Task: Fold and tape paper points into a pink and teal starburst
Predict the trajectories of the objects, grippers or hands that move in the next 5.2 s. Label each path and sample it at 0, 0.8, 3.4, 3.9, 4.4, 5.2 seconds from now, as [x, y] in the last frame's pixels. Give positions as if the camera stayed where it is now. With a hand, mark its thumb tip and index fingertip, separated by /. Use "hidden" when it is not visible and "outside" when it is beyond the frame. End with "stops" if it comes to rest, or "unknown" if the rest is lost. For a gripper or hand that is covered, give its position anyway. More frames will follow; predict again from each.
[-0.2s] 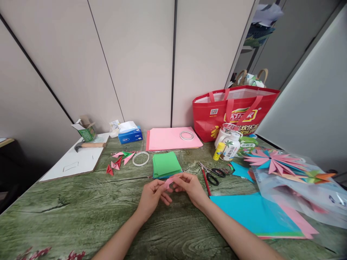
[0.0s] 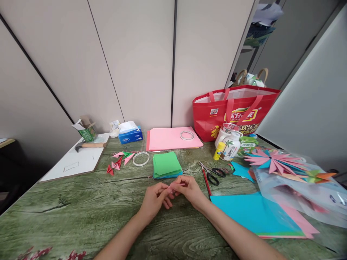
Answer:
folded pink paper point: [171, 189] [137, 164] [120, 175] stops
stack of green and teal paper squares: [166, 164] [166, 164] [168, 166] [165, 164] [170, 187] [169, 185]
left hand: [172, 189]/[172, 193] [143, 171]/[147, 171] [165, 181]/[160, 166] [161, 175]/[157, 165] [167, 208]/[161, 188] [160, 209]/[175, 198]
right hand: [171, 186]/[173, 189] [178, 174]/[176, 174] unknown

